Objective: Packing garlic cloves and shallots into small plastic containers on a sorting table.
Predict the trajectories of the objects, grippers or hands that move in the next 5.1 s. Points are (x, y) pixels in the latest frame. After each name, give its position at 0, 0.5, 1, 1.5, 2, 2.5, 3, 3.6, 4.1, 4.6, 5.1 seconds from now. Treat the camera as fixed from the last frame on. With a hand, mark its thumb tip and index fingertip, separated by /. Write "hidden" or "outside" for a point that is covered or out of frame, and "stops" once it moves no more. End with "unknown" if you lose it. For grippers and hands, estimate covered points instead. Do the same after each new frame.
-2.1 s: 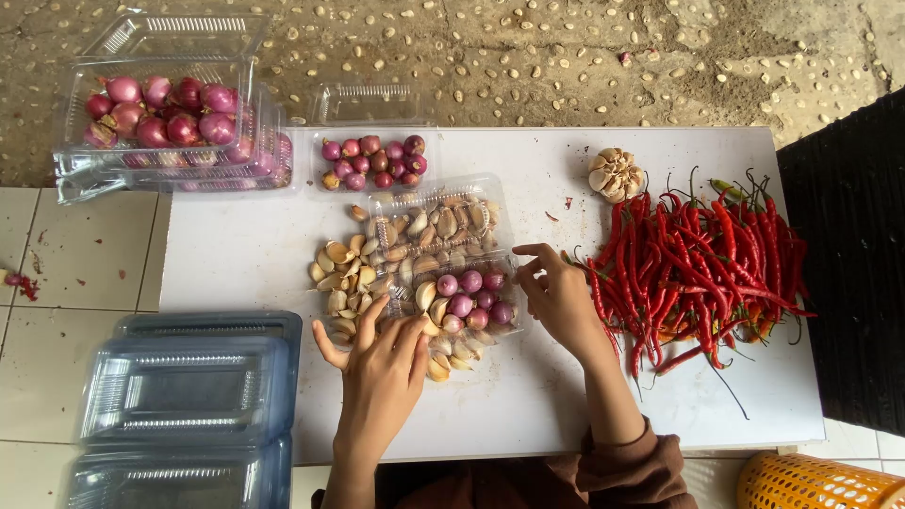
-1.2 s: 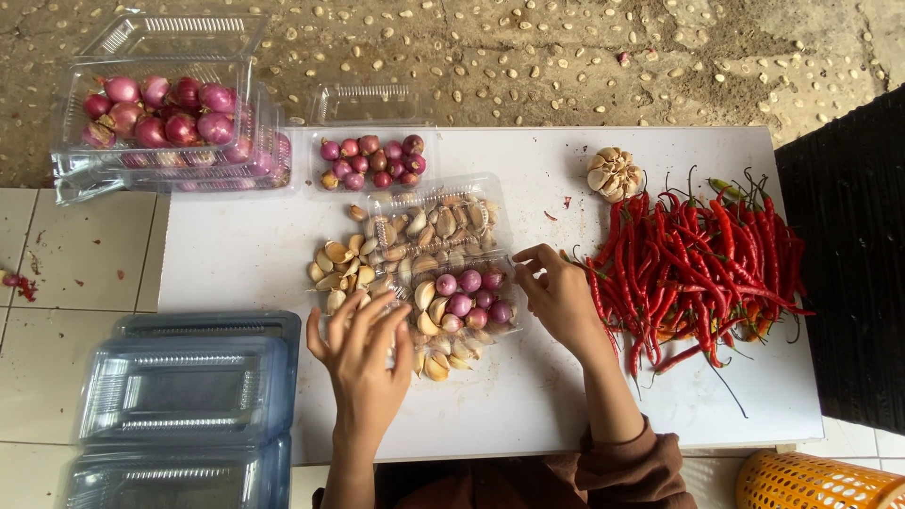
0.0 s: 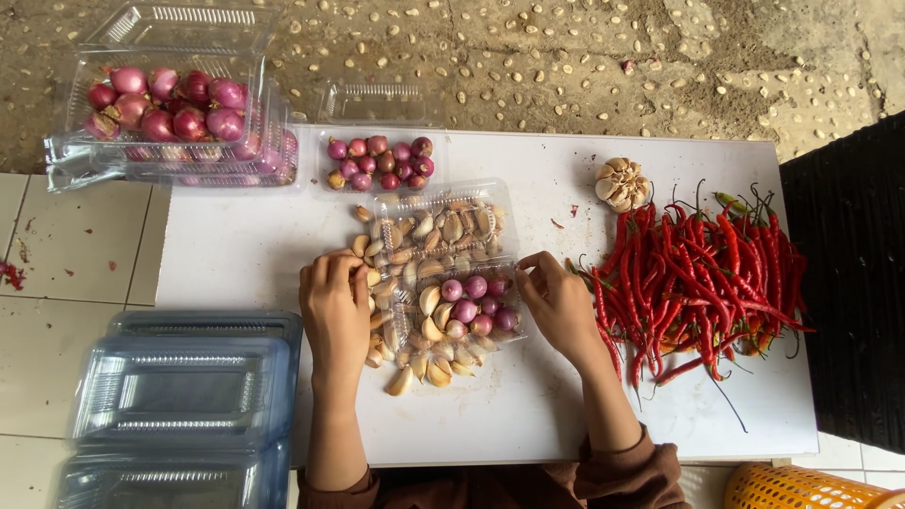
garlic clove: hidden (347, 265) (348, 260) (409, 285) (409, 299) (422, 306) (417, 323) (416, 328) stops
left hand: (363, 273)/(359, 269) (354, 275)/(343, 259) (352, 272)/(346, 255) (407, 298)/(399, 279) (400, 303)/(400, 277) (426, 315)/(431, 295) (427, 322)/(417, 319) (400, 325)/(418, 318) (399, 323)/(422, 310) (385, 315)/(412, 297) (341, 312)/(351, 268)

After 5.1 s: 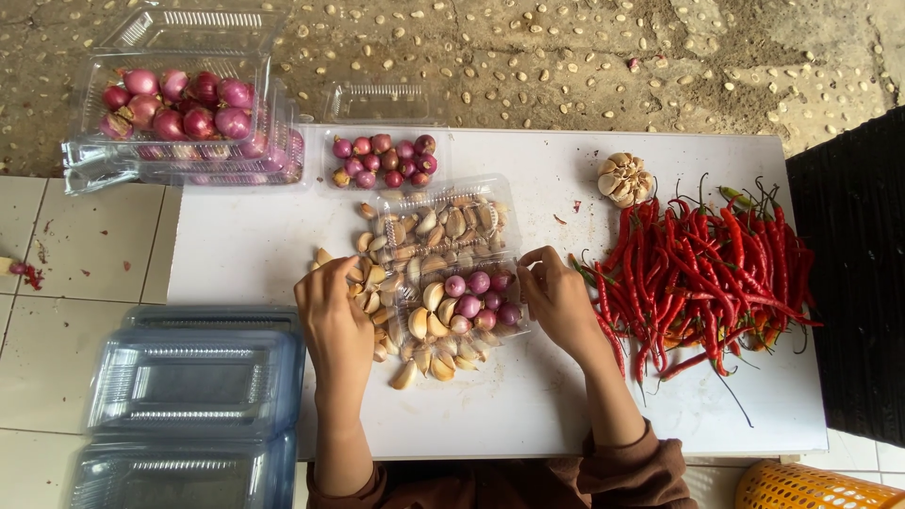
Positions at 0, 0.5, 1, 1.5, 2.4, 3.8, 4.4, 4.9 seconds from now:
garlic clove: hidden hidden (377, 284) (396, 289) (414, 291) (415, 296) stops
left hand: (344, 305)/(354, 261) (379, 297)/(380, 268) (377, 295)/(376, 280) (400, 300)/(389, 285) (418, 297)/(416, 293) (392, 299)/(414, 281) (353, 296)/(359, 260) (371, 292)/(365, 258)
right hand: (522, 273)/(520, 268) (523, 273)/(520, 268) (522, 273)/(521, 268) (522, 273)/(521, 268) (521, 274)/(521, 269) (533, 267)/(525, 263) (542, 253)/(540, 227) (529, 262)/(521, 237)

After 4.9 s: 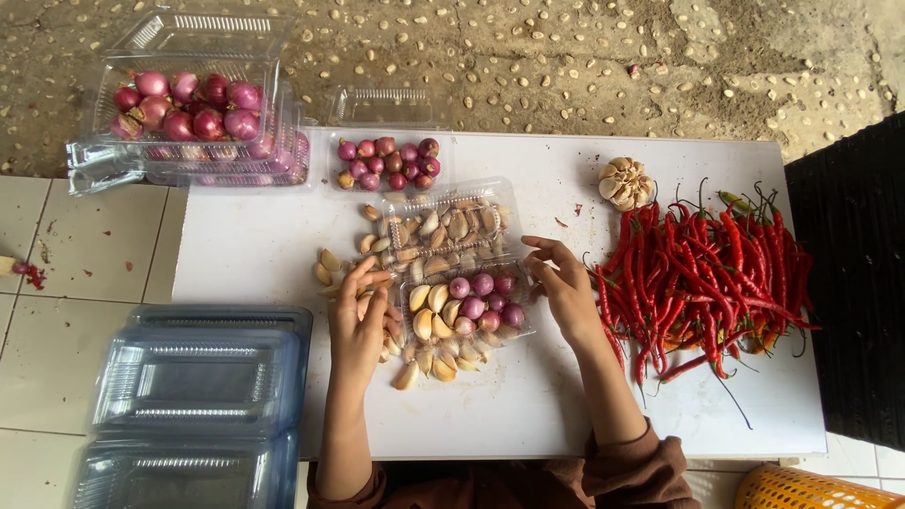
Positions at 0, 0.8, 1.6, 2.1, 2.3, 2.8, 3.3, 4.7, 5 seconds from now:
clear plastic container with shallots and garlic: (465, 293) (468, 302) (470, 310) (469, 301) (450, 289) (419, 271) (408, 260) (378, 172) (393, 153)
left hand: (376, 291)/(370, 257) (370, 280)/(394, 271) (422, 318)/(396, 290) (426, 315)/(402, 295) (421, 313)/(393, 264) (369, 293)/(345, 241) (357, 286)/(330, 239) (320, 183)/(326, 178) (331, 161)/(336, 165)
right hand: (532, 262)/(524, 238) (548, 256)/(527, 258) (522, 310)/(527, 271) (525, 286)/(534, 247) (509, 283)/(520, 240) (494, 108)/(490, 96) (443, 68)/(458, 49) (476, 95)/(422, 135) (446, 101)/(433, 106)

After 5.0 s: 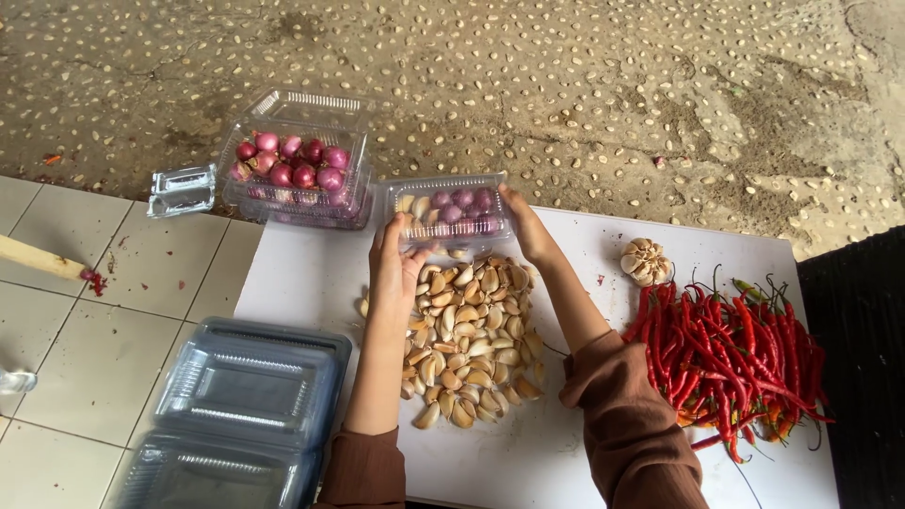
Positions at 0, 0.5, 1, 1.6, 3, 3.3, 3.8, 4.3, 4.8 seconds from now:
left hand: (399, 211)/(400, 215) (394, 212)/(394, 211) (387, 234)/(387, 221) (370, 243)/(373, 230) (371, 237)/(373, 228) (371, 239)/(373, 230) (371, 239)/(378, 231) (376, 248)/(377, 231) (389, 246)/(380, 237)
right hand: (495, 176)/(481, 177) (484, 191)/(479, 197) (478, 191)/(476, 191) (475, 189)/(477, 188) (482, 192)/(483, 192) (491, 181)/(483, 191) (487, 201)/(483, 190) stops

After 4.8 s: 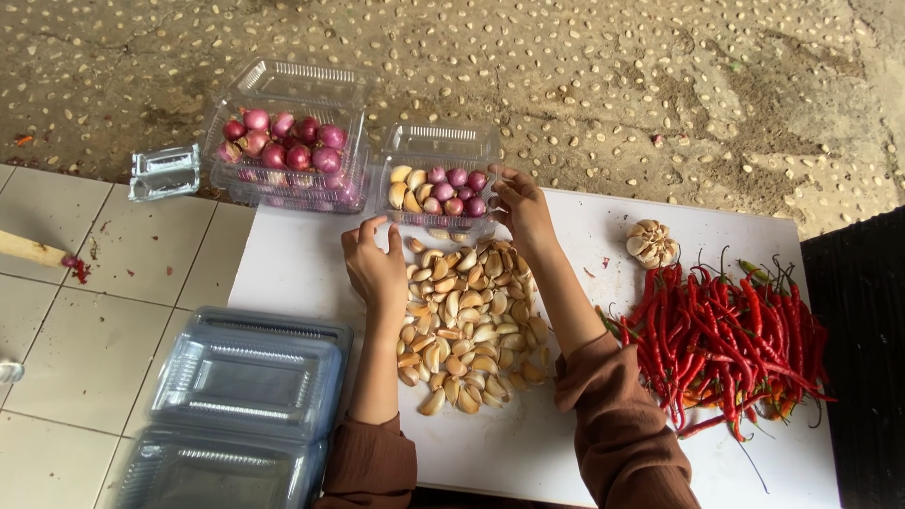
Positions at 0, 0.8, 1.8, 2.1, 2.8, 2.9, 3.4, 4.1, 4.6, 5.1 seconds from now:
empty clear plastic clamshell container: (232, 427) (232, 427) (232, 427) (232, 427) (232, 427) (232, 427) (232, 427) (235, 437) (244, 432) (250, 438)
left hand: (394, 232)/(385, 223) (390, 227)/(375, 217) (389, 228)/(380, 206) (388, 229)/(380, 207) (383, 228)/(374, 205) (381, 233)/(375, 209) (412, 387)/(406, 350) (302, 498)/(285, 479) (299, 503)/(291, 484) outside/(359, 499)
right hand: (498, 184)/(493, 169) (489, 181)/(483, 164) (501, 184)/(494, 167) (502, 184)/(494, 170) (500, 185)/(492, 173) (502, 180)/(492, 173) (502, 244)/(498, 240) (321, 482)/(319, 471) (310, 490)/(316, 478) (377, 457)/(331, 461)

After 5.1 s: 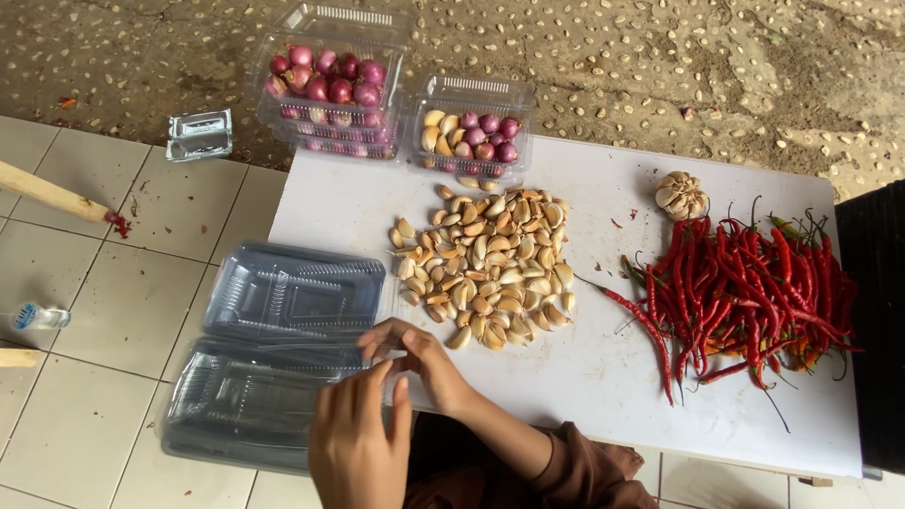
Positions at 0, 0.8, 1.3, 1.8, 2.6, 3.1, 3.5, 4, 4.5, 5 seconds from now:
empty clear plastic clamshell container: (283, 346) (511, 261) (502, 246) (473, 251) (473, 248) (481, 246) (493, 248) stops
garlic clove: hidden hidden hidden (557, 209) (550, 225) (565, 226) (540, 244) (534, 246) stops
left hand: (403, 376)/(391, 364) (460, 256)/(439, 218) (474, 228)/(461, 193) (443, 230)/(435, 198) (447, 229)/(433, 197) (460, 232)/(446, 200) (476, 235)/(460, 199) (469, 233)/(452, 206) (477, 232)/(459, 203) (472, 230)/(456, 197)
right hand: (407, 332)/(362, 345) (581, 241)/(562, 245) (588, 216)/(554, 224) (514, 260)/(514, 234) (547, 240)/(559, 222) (562, 239)/(578, 225) (537, 258)/(547, 240) (543, 254)/(552, 242) stops

